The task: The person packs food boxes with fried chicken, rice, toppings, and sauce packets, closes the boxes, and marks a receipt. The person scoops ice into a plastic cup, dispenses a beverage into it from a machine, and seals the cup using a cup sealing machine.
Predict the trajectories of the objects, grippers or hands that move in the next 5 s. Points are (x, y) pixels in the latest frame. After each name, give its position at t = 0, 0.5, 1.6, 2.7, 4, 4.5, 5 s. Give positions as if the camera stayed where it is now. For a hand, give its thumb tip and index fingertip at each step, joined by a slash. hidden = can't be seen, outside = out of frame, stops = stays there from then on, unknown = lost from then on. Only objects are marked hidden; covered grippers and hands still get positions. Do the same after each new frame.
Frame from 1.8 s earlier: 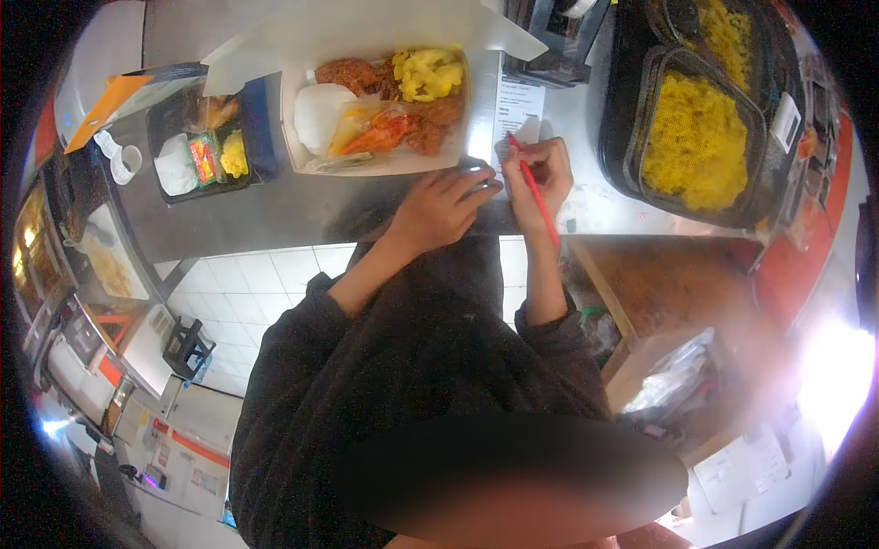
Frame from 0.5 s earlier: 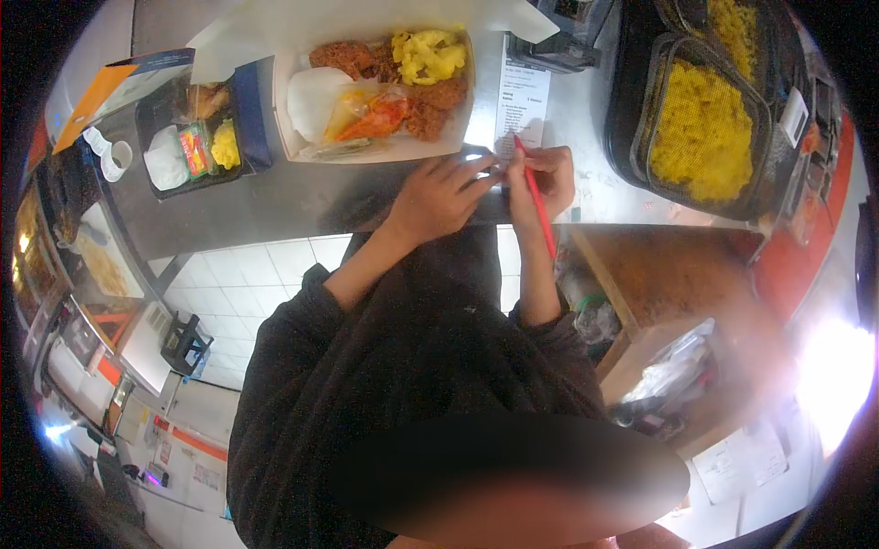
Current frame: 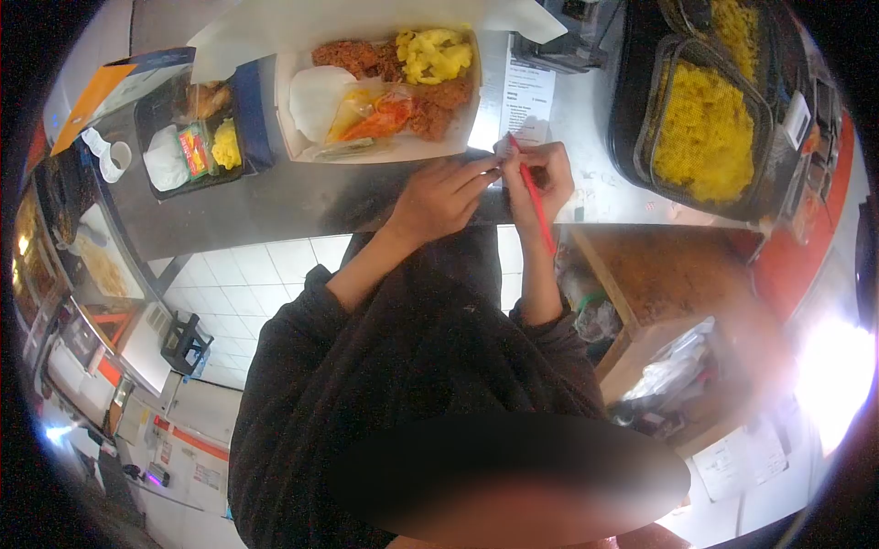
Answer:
red pen: (533, 194) (543, 204) (544, 211) outside outside stops
white and orange food box: (379, 93) (379, 93) (379, 93) (366, 84) (408, 201) (401, 144) (404, 150)
left hand: (474, 193)/(491, 173) (474, 193)/(491, 172) (473, 191)/(492, 173) (427, 173)/(434, 146) (356, 209)/(298, 169) (294, 162)/(309, 130) (336, 169)/(318, 120)
right hand: (515, 155)/(527, 166) (512, 161)/(524, 169) (520, 167)/(530, 179) outside (465, 191)/(519, 154) (488, 138)/(493, 134) (465, 166)/(487, 111)

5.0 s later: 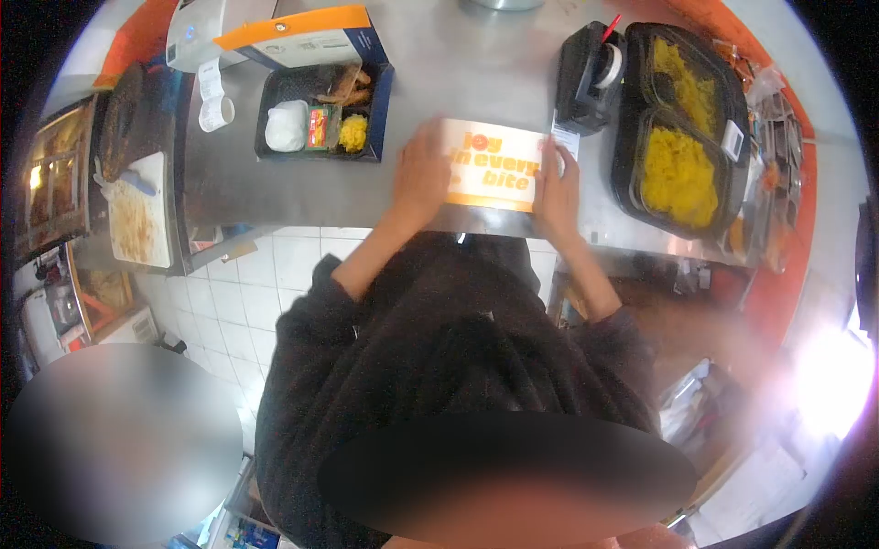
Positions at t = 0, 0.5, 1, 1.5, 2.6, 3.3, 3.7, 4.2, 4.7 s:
white and orange food box: (490, 166) (501, 155) (501, 159) (496, 160) (494, 160) (647, 350) (675, 392) stops
clear plastic bag: hidden hidden hidden hidden hidden (662, 436) (662, 436) (663, 437) (645, 494)
left hand: (451, 162)/(450, 126) (466, 188)/(505, 152) (479, 198)/(513, 161) (480, 195)/(516, 162) (474, 201)/(504, 153) (633, 380)/(665, 359) (660, 409)/(689, 399) (642, 448)/(649, 445) (634, 471)/(641, 462)
right hand: (531, 178)/(548, 143) (528, 191)/(511, 156) (530, 188)/(523, 163) (608, 105)/(595, 110) (503, 221)/(493, 182) (610, 438)/(615, 433) (642, 442)/(646, 438) (652, 440)/(652, 440) (657, 520)/(657, 513)

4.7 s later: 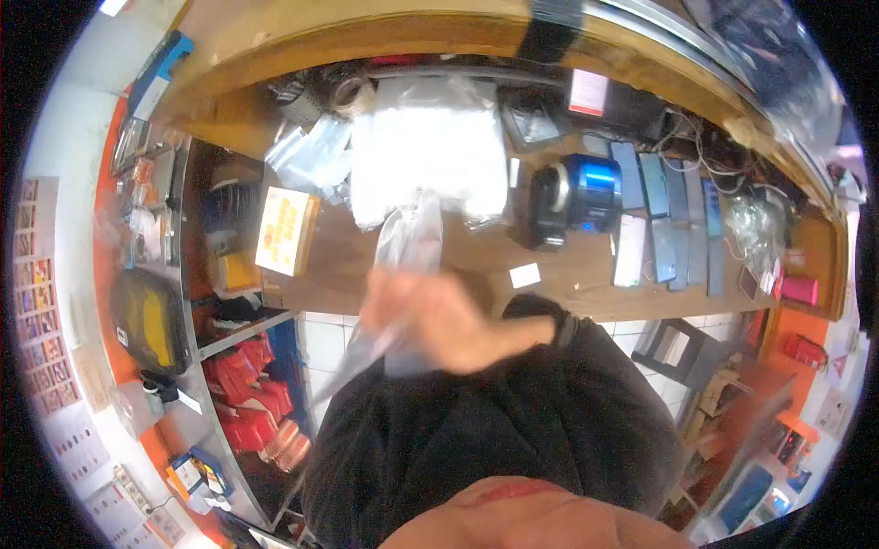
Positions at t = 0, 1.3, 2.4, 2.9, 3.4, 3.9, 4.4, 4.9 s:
clear plastic bag: (401, 281) (562, 340) (416, 387) (337, 429) (372, 417) (351, 443) (355, 407) (343, 407)
left hand: (441, 247)/(433, 223) (457, 294)/(507, 289) (369, 377)/(374, 366) (331, 396)/(333, 378) (327, 425)/(344, 406) (351, 438)/(361, 430) (302, 406)/(294, 404) (270, 404)/(264, 404)
right hand: (393, 288)/(366, 294) (720, 309)/(706, 282) (348, 403)/(358, 403) (320, 434)/(329, 433) (358, 369)/(366, 360) (342, 433)/(349, 426) (440, 402)/(450, 409) (419, 399)/(423, 392)

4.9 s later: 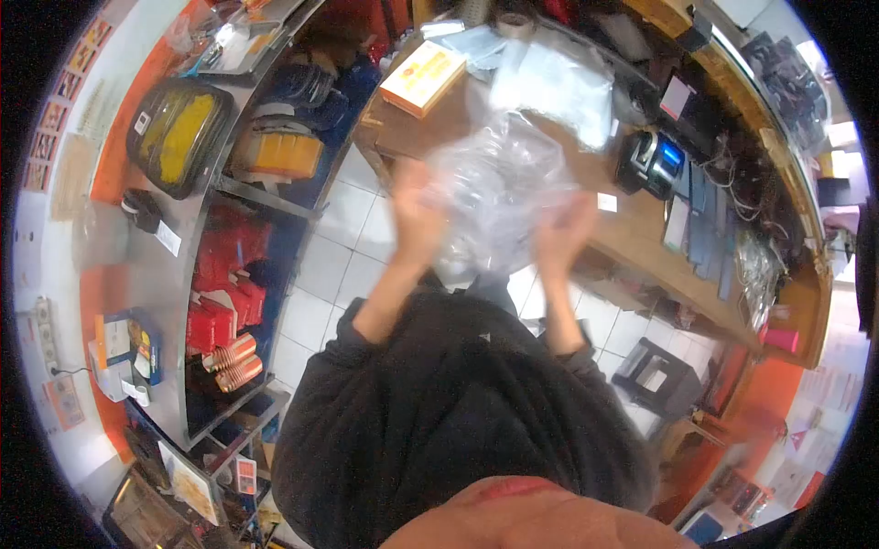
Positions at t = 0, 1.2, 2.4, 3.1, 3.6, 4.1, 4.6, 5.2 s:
clear plastic bag: (494, 189) (164, 139) (547, 264) (543, 179) (537, 100) stops
left hand: (382, 168)/(376, 164) (234, 207)/(200, 178) (458, 273)/(457, 274) (497, 92)/(510, 90) (512, 46)/(508, 30) (583, 212)/(571, 218) (522, 383)/(517, 362) (554, 499)/(568, 482)
right hand: (574, 207)/(585, 196) (466, 176)/(482, 127) (597, 303)/(587, 300) (613, 235)/(613, 225) (546, 163)/(546, 162) (537, 303)/(536, 308) (525, 434)/(527, 426) (553, 517)/(562, 498)

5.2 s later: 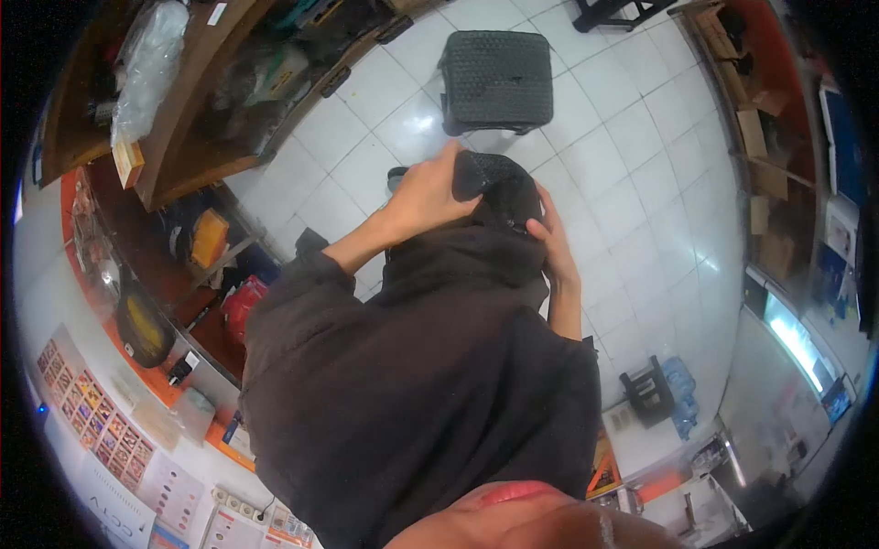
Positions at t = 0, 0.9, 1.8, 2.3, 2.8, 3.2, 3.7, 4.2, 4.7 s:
left hand: (472, 196)/(458, 154) (503, 308)/(481, 279) (480, 243)/(454, 199) (509, 149)/(530, 157) (689, 190)/(684, 188) (742, 233)/(746, 207) (798, 216)/(789, 213) (775, 227)/(767, 223) (796, 222)/(794, 221)
right hand: (523, 222)/(530, 179) (554, 300)/(541, 259) (531, 214)/(511, 175) (605, 173)/(600, 157) (648, 310)/(649, 305) (690, 268)/(691, 261) (736, 284)/(737, 279) (740, 298)/(740, 296) (783, 281)/(782, 279)

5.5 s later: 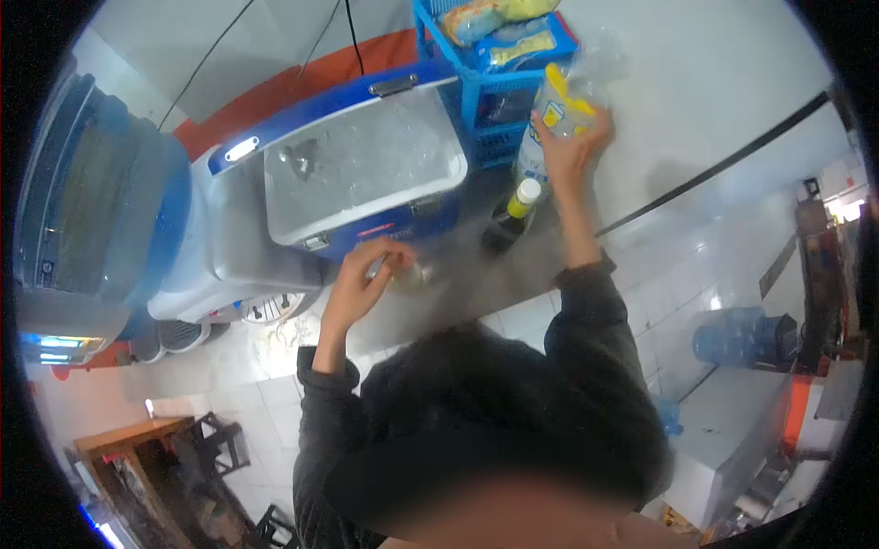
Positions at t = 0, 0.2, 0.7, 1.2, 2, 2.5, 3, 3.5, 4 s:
sleeve of plastic cups with yellow and blue print: (554, 126) (565, 126) (642, 213) (561, 245) (514, 251) (514, 259) (499, 280) (483, 284) (495, 279)
left hand: (392, 258)/(406, 254) (414, 243)/(431, 241) (561, 221)/(571, 187) (568, 297)/(529, 199) (519, 291)/(481, 222) (510, 305)/(468, 223) (483, 323)/(449, 254) (467, 306)/(440, 242) (439, 262)/(443, 236)
right hand: (534, 120)/(596, 104) (546, 127)/(611, 113) (641, 211)/(716, 208) (555, 287)/(596, 260) (528, 283)/(537, 286) (528, 293)/(547, 262) (520, 324)/(514, 311) (505, 299)/(516, 287) (576, 281)/(575, 289)

